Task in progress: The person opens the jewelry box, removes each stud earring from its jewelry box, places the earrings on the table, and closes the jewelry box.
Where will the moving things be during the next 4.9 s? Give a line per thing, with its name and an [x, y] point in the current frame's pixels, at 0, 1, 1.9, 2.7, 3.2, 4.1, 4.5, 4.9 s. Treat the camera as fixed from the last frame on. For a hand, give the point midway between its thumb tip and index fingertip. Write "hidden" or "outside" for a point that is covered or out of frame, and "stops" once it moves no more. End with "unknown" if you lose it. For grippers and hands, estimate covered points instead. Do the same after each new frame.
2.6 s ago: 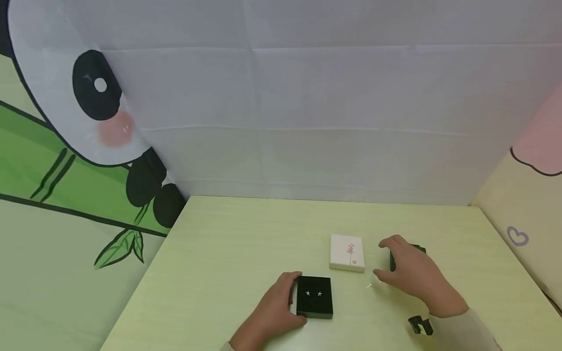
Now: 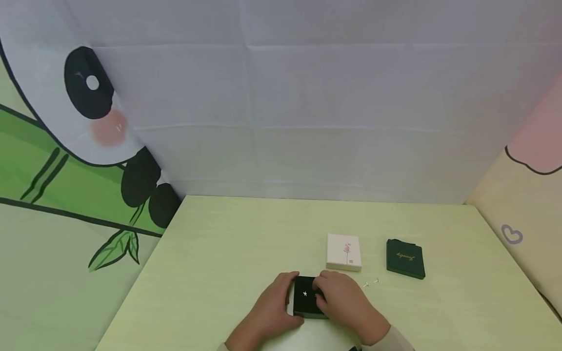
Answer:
left hand: [292, 293] [291, 293] [291, 292] [292, 292] [292, 292] [296, 286] stops
right hand: [310, 293] [309, 294] [309, 295] [311, 295] [311, 295] [316, 283] [331, 265] [339, 262]

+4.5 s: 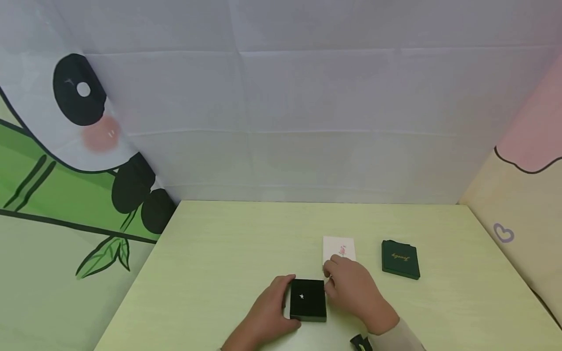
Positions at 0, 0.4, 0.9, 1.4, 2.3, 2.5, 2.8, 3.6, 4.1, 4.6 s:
left hand: [289, 296] [289, 296] [290, 296] [286, 301] [279, 311] [279, 311] [279, 311] [282, 307] [280, 307] [279, 297]
right hand: [322, 279] [331, 276] [331, 281] [327, 291] [322, 305] [322, 306] [321, 305] [317, 295] [302, 296] [285, 288]

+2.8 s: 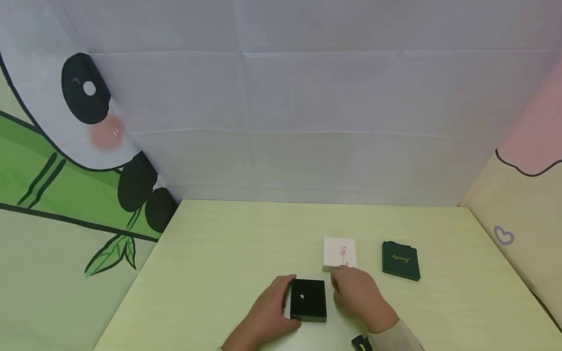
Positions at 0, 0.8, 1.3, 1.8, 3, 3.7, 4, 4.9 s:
left hand: [290, 296] [291, 292] [290, 292] [289, 282] stops
right hand: [329, 287] [324, 278] [311, 280] [294, 273] [287, 274] [287, 274] [287, 278] [294, 285]

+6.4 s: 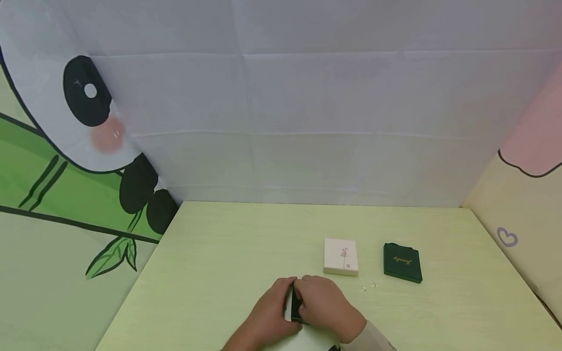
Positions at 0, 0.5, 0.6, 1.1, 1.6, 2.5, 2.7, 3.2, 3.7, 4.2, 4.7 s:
left hand: [291, 297] [292, 297] [292, 297] [293, 297] [295, 293] [298, 288] [298, 288] [299, 288] [294, 296] stops
right hand: [295, 301] [296, 301] [296, 300] [298, 297] [304, 288] [334, 271] [344, 267] [348, 267] [345, 280] stops

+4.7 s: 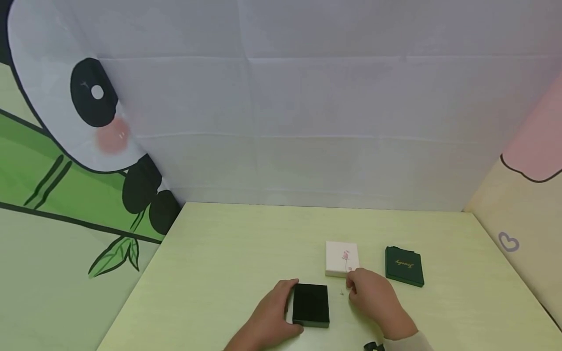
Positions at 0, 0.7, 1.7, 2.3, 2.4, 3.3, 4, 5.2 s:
dark green jewelry box lid with gold lettering: [404, 265] [404, 265] [404, 265] [404, 265] [404, 265] [404, 265] [413, 249] [409, 253]
right hand: [344, 289] [345, 289] [343, 284] [351, 284] [357, 284] [392, 266] [387, 250] [385, 258]

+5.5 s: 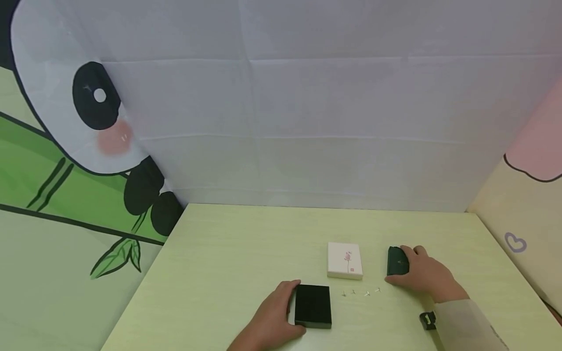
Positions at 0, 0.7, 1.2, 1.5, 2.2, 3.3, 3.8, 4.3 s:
dark green jewelry box lid with gold lettering: [404, 264] [401, 268] [391, 261] [380, 260] [349, 265] [323, 288] [323, 293] [308, 313]
right hand: [386, 262] [384, 267] [374, 261] [363, 261] [331, 266] [304, 287] [304, 294] [294, 309]

